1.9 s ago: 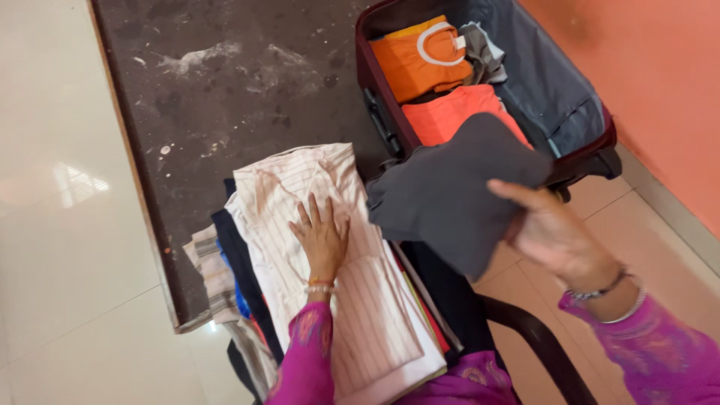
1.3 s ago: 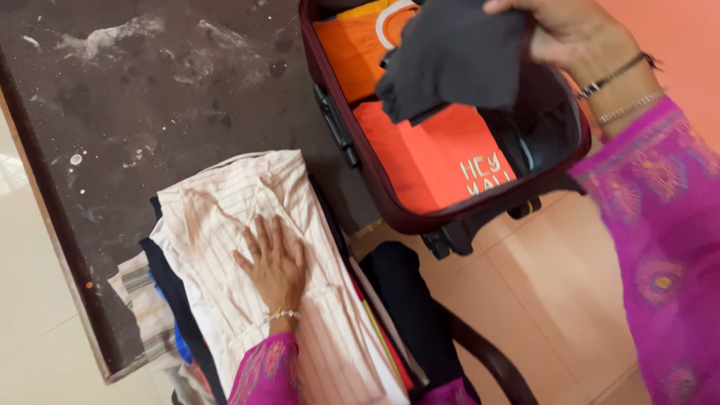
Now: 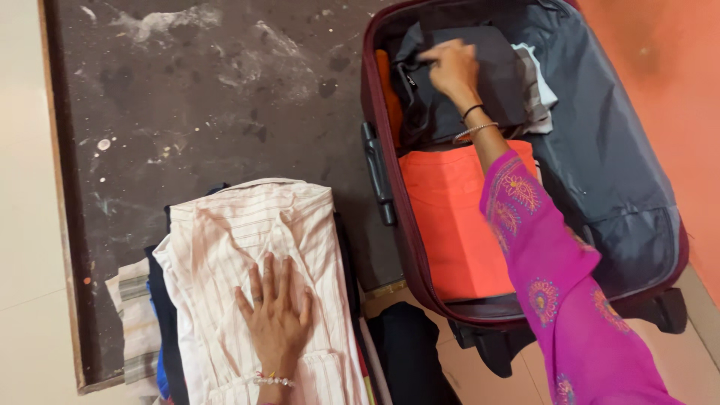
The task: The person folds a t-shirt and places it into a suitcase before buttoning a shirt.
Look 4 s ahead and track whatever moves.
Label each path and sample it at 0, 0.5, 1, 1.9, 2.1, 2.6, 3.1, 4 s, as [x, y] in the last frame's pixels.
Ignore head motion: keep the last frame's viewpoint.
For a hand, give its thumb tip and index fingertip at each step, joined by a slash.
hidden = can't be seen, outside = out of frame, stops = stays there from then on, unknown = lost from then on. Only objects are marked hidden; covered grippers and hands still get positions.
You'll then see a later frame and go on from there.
cream striped button-up shirt: [267, 309] [267, 309] [267, 309] [267, 309] [267, 309] [267, 309] [267, 309] [275, 340]
left hand: [305, 291]/[286, 257] [305, 290]/[285, 258] [303, 290]/[285, 258] [304, 288]/[284, 255] [305, 287]/[285, 253] [308, 283]/[287, 252] [214, 402]/[205, 379] outside
right hand: [433, 61]/[418, 49] [397, 95]/[396, 62] [395, 71]/[396, 50] [428, 75]/[441, 46] [435, 73]/[451, 45] [358, 284]/[346, 249] [329, 396]/[324, 351] outside

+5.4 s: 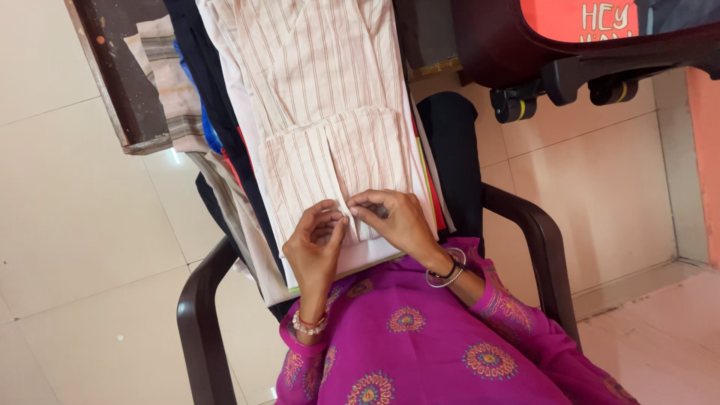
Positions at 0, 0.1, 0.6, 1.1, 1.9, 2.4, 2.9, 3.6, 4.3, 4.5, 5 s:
cream striped button-up shirt: [326, 113] [327, 113] [327, 113] [324, 113] [325, 114] [325, 112] [324, 114] [350, 141] [339, 101] [339, 101] [343, 109]
left hand: [342, 218]/[329, 201] [343, 218]/[325, 198] [343, 215]/[317, 194] [344, 214]/[308, 204] [347, 217]/[320, 206] [343, 217]/[315, 203] [310, 248]/[321, 221] [293, 108]/[293, 105] [312, 80]/[303, 67] [335, 51]/[323, 39] [320, 47]/[316, 46]
right hand: [351, 213]/[351, 203] [349, 215]/[352, 203] [352, 208]/[354, 200] [353, 212]/[356, 199] [352, 206]/[356, 192] [357, 217]/[355, 202] [392, 227]/[373, 209] [427, 98]/[417, 73] [370, 84]/[369, 64] [359, 74]/[353, 55] [345, 54]/[341, 44]

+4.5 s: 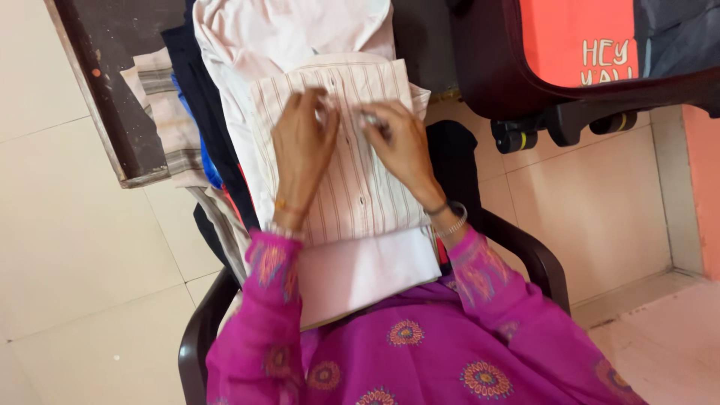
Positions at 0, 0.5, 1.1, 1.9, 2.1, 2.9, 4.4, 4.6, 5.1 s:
cream striped button-up shirt: [344, 154] [347, 160] [347, 159] [350, 164] [351, 166] [348, 170] [348, 166] [347, 166] [345, 157]
left hand: [338, 106]/[325, 95] [322, 97]/[317, 94] [324, 94]/[322, 95] [335, 97]/[325, 93] [337, 101]/[327, 97] [340, 104]/[333, 101] [326, 89]/[321, 97] [325, 96]/[322, 100] [337, 143]/[333, 139]
right hand: [362, 124]/[356, 106] [347, 103]/[343, 93] [338, 91]/[341, 90] [336, 94]/[344, 92] [337, 95]/[343, 95] [346, 93]/[346, 91] [343, 95]/[361, 82] [363, 97]/[367, 92] [356, 148]/[360, 139]

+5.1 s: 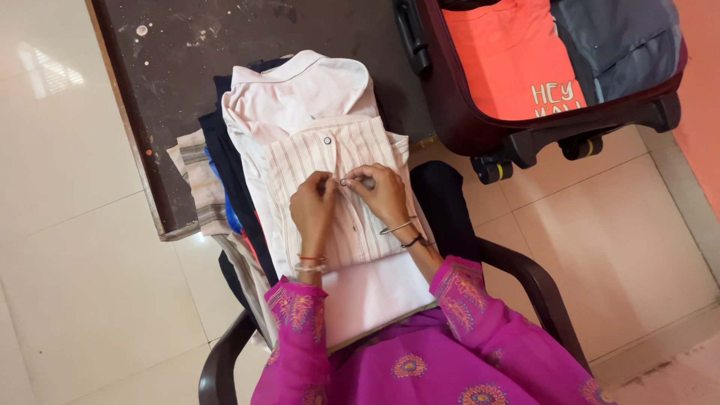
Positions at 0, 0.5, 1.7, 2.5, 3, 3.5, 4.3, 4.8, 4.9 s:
cream striped button-up shirt: [340, 191] [335, 199] [338, 211] [333, 204] stops
left hand: [332, 180]/[329, 177] [327, 191]/[330, 185] [337, 200]/[320, 196] [353, 236]/[342, 243] [347, 243]/[344, 243] [343, 242]/[341, 242] [354, 248]/[348, 243] [348, 246]/[346, 241] [347, 248]/[348, 240]
right hand: [348, 183]/[350, 177] [342, 184]/[345, 182] [345, 198]/[358, 184] [364, 239]/[359, 227] [358, 244]/[354, 231] [357, 242]/[356, 237] [360, 239]/[357, 236] [361, 243]/[359, 230] [358, 245]/[360, 231]

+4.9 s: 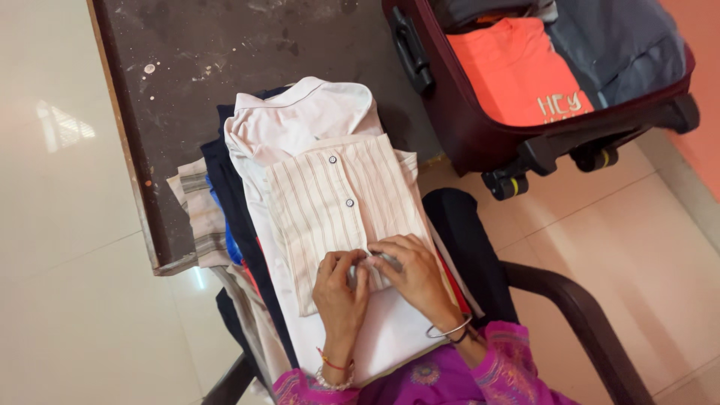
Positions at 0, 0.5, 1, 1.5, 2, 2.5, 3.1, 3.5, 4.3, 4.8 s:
left hand: [361, 262]/[361, 254] [358, 264]/[358, 254] [364, 267]/[359, 258] [364, 259]/[358, 258] [365, 261]/[357, 266] stops
right hand: [372, 260]/[373, 246] [367, 255]/[369, 244] [370, 255]/[383, 245] [368, 257]/[387, 251] [371, 258]/[387, 252] [372, 257]/[388, 251] [374, 262]/[392, 261] [378, 261]/[397, 261] [375, 261]/[388, 254] [377, 262]/[396, 257]

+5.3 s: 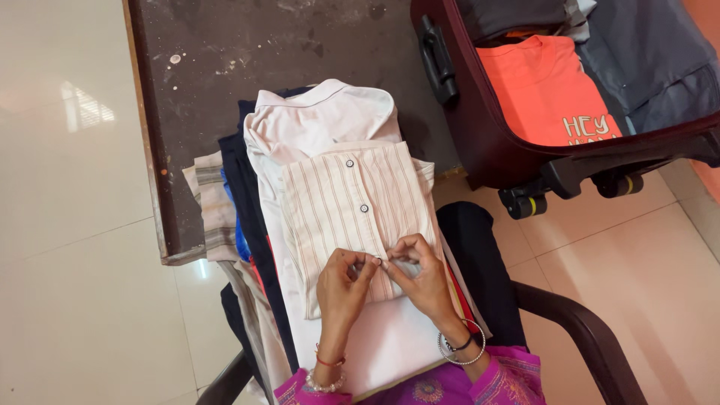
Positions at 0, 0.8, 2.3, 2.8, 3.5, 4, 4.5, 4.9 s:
cream striped button-up shirt: [359, 224] [361, 224] [342, 205] [346, 216] [355, 224] [353, 223] stops
left hand: [375, 259]/[371, 264] [387, 299]/[381, 262] [339, 268]/[337, 254] [358, 288]/[353, 270] [351, 284]/[353, 275] [363, 284]/[363, 276] [363, 279]/[362, 274] [360, 281]/[355, 269]
right hand: [385, 264]/[396, 250] [401, 294]/[405, 282] [458, 303]/[437, 270] [427, 272]/[423, 247] [366, 287]/[379, 275] [378, 283]/[380, 272] [380, 279]/[376, 267] [375, 279]/[376, 263]

